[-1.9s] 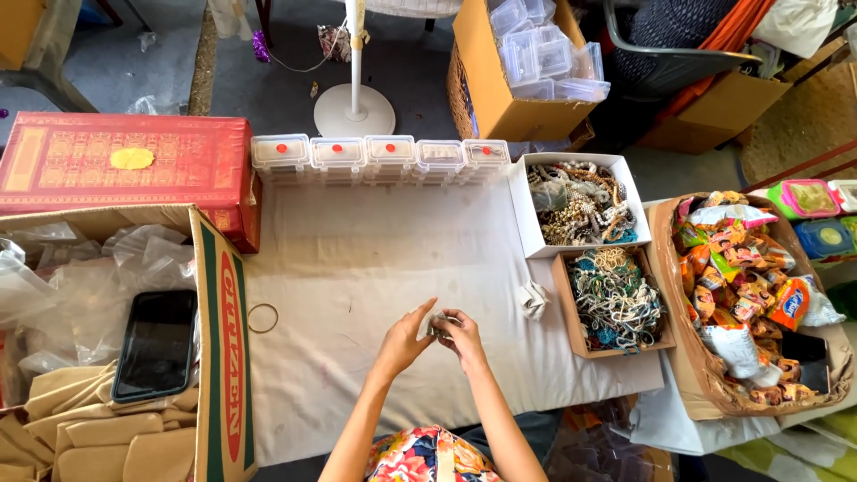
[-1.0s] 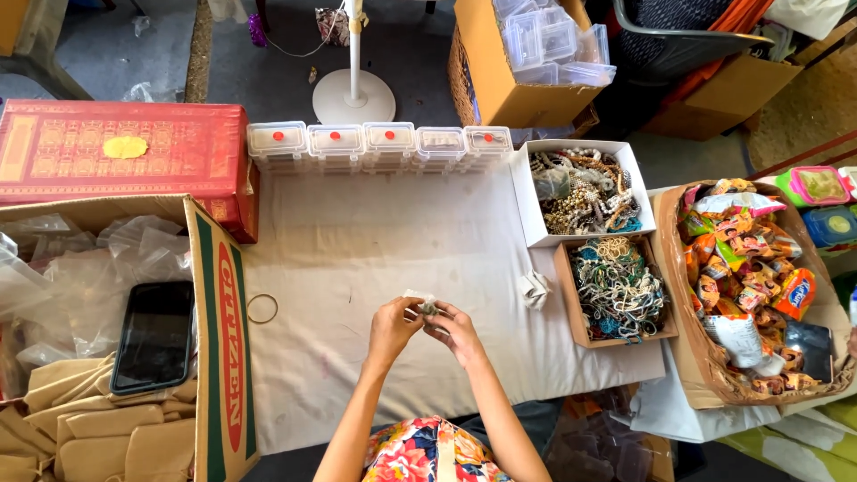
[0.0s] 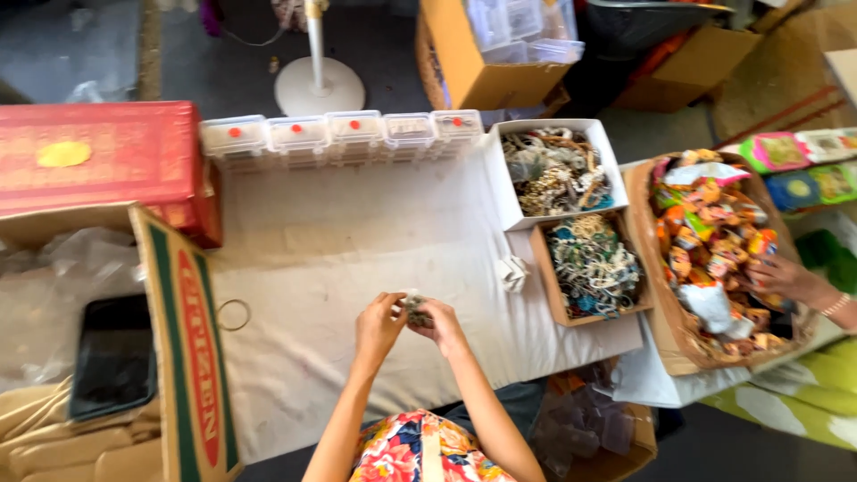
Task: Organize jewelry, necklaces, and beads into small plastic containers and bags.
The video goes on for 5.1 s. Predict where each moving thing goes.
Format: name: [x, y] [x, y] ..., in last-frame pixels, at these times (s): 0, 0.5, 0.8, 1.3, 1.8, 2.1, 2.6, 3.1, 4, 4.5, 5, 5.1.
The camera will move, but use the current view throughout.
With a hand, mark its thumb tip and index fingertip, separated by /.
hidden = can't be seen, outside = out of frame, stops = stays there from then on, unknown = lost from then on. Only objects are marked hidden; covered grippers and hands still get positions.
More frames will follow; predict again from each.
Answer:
small clear plastic bag of beads: [415, 311] [417, 301] [425, 306] [412, 293] [423, 303] [408, 307] [411, 295] [410, 298] [417, 307] [413, 311] [406, 307] [413, 308]

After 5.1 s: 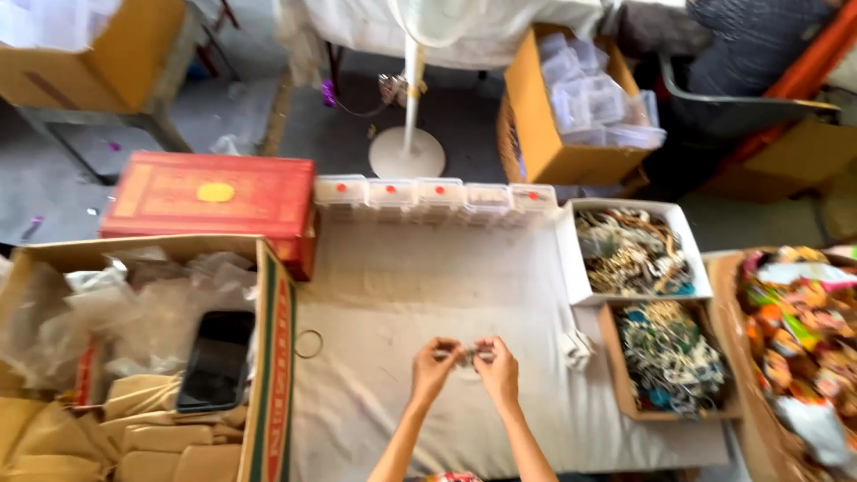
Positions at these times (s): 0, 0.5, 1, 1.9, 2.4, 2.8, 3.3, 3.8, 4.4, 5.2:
small clear plastic bag of beads: [467, 356] [466, 333] [447, 336] [452, 338] [449, 334] [440, 338] [445, 339] [446, 342] [450, 338] [469, 334]
left hand: [460, 347]/[456, 344] [463, 336]/[465, 333] [457, 335]/[454, 334] [456, 334]/[459, 332] [445, 327]/[450, 326] [434, 333]/[439, 331] [442, 339]/[439, 330] [445, 339]/[441, 328] [442, 330]/[445, 327] [410, 326]/[413, 318]
right hand: [475, 353]/[479, 342] [483, 332]/[483, 329] [468, 338]/[472, 333] [471, 340]/[470, 326] [479, 341]/[498, 311] [472, 325]/[462, 328] [454, 337]/[455, 334] [454, 337]/[455, 333] [455, 335]/[459, 330] [463, 334]/[469, 334]

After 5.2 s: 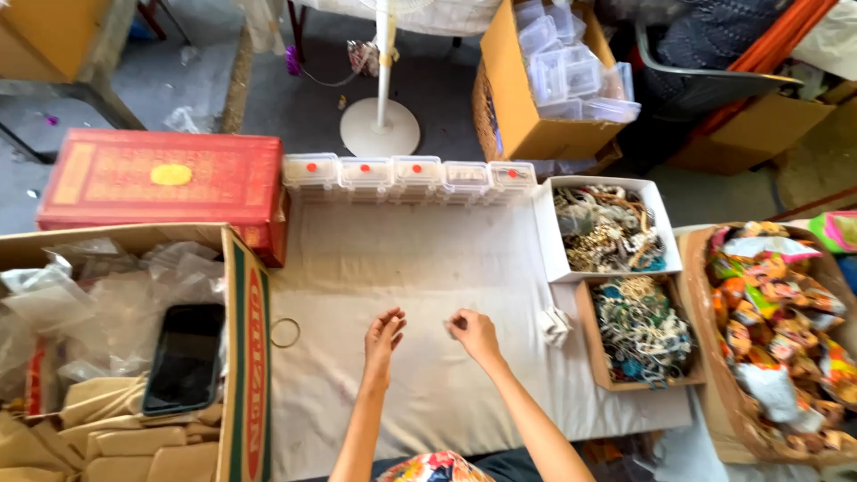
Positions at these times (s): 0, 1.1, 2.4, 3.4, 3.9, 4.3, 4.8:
small clear plastic bag of beads: [454, 325] [441, 329] [436, 337] [435, 329] [441, 329] [451, 342] [426, 324]
left hand: [394, 319]/[397, 310] [427, 325]/[422, 323] [426, 331]/[431, 324] [420, 320]/[424, 318] [422, 326]/[411, 310] [445, 355]/[442, 337] [428, 324]/[420, 322]
right hand: [448, 325]/[454, 325] [437, 336]/[439, 326] [451, 328]/[448, 322] [450, 318]/[447, 320] [455, 321]/[454, 320] [463, 332]/[458, 332] [478, 339]/[471, 338]

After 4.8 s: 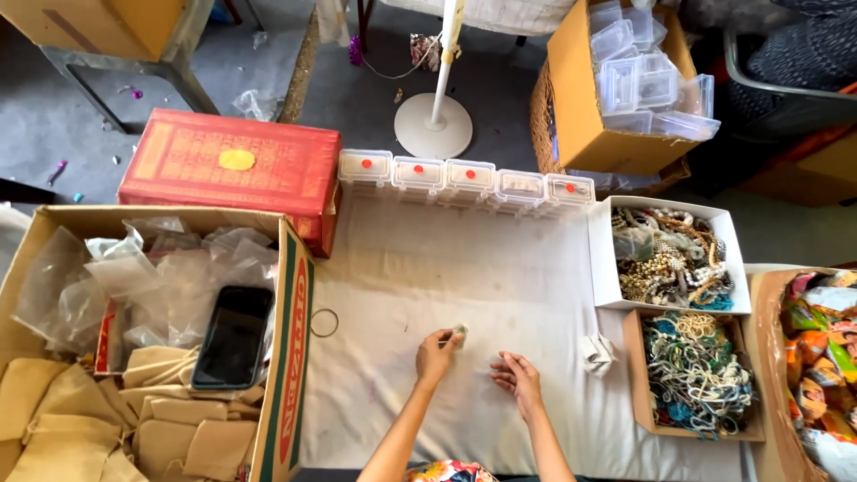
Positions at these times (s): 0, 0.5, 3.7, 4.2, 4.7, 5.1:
small clear plastic bag of beads: [458, 336] [460, 333] [466, 343] [466, 343] [464, 335] [479, 350]
tan cloth drawstring pouch: [70, 449] [70, 449] [97, 430] [334, 357] [411, 386] [428, 303]
left hand: [460, 335]/[452, 332] [460, 336]/[445, 316] [91, 409]/[98, 407] [299, 369]/[303, 355] [420, 402]/[411, 396] [435, 350]/[440, 343]

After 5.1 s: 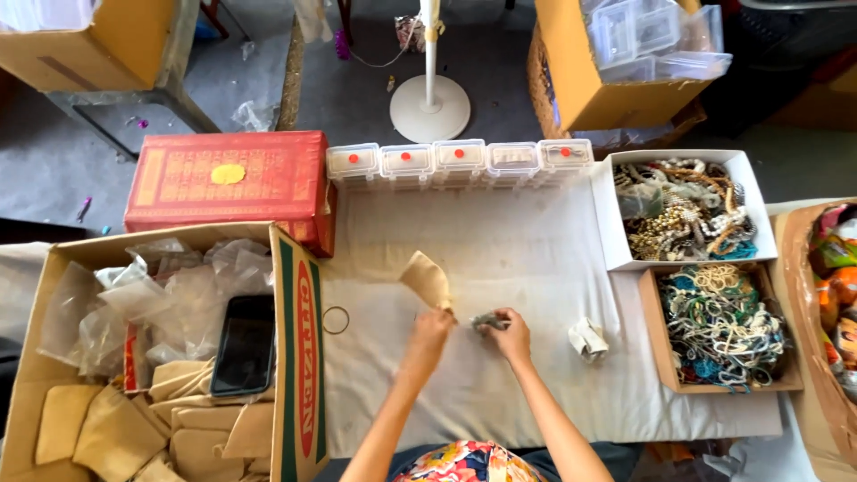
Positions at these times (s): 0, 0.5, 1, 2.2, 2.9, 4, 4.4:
small clear plastic bag of beads: [487, 321] [480, 334] [476, 320] [501, 335] [489, 336] [494, 331] [498, 335]
tan cloth drawstring pouch: [427, 281] [445, 271] [445, 271] [453, 276] [459, 301] [465, 300] [481, 304]
left hand: [442, 326]/[446, 319] [473, 329]/[480, 335] [478, 329]/[480, 322] [465, 306]/[461, 307] [471, 324]/[468, 324] [474, 331]/[476, 325] [487, 337]/[477, 324]
right hand: [481, 325]/[494, 312] [485, 343]/[479, 327] [490, 325]/[504, 313] [504, 338]/[506, 341] [493, 335]/[492, 335] [497, 326]/[496, 326] [504, 330]/[505, 331]

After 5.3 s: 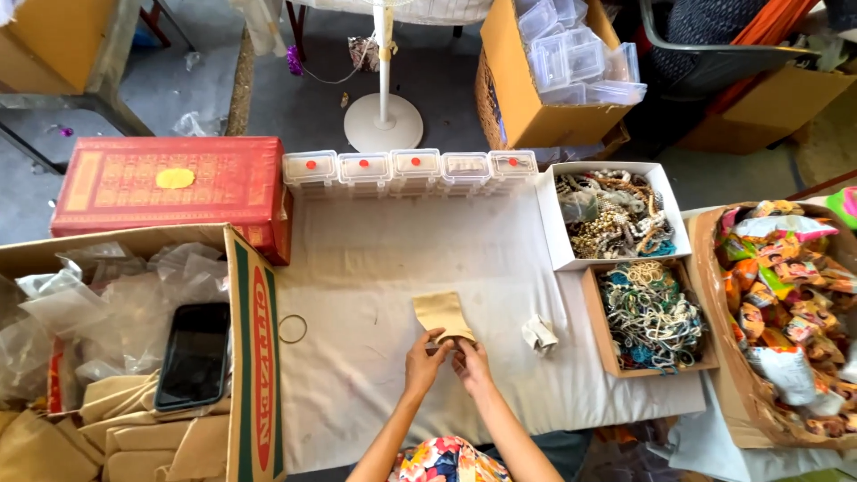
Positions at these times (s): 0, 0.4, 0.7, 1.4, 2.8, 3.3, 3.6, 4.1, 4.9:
tan cloth drawstring pouch: [443, 317] [440, 320] [439, 315] [441, 317] [441, 328] [441, 330] [441, 330] [442, 335] [451, 332]
left hand: [446, 342]/[442, 329] [440, 345]/[436, 332] [442, 342]/[437, 333] [434, 340]/[429, 332] [428, 328]/[434, 325] [431, 328]/[434, 327] [432, 326]/[433, 326] [434, 330]/[434, 328] [441, 338]/[439, 332]
right hand: [461, 338]/[462, 338] [461, 345]/[462, 335] [463, 339]/[463, 331] [462, 343]/[463, 338] [447, 333]/[452, 321] [453, 331]/[456, 321] [445, 348]/[452, 344] [446, 346]/[455, 335] [466, 324]/[465, 323]

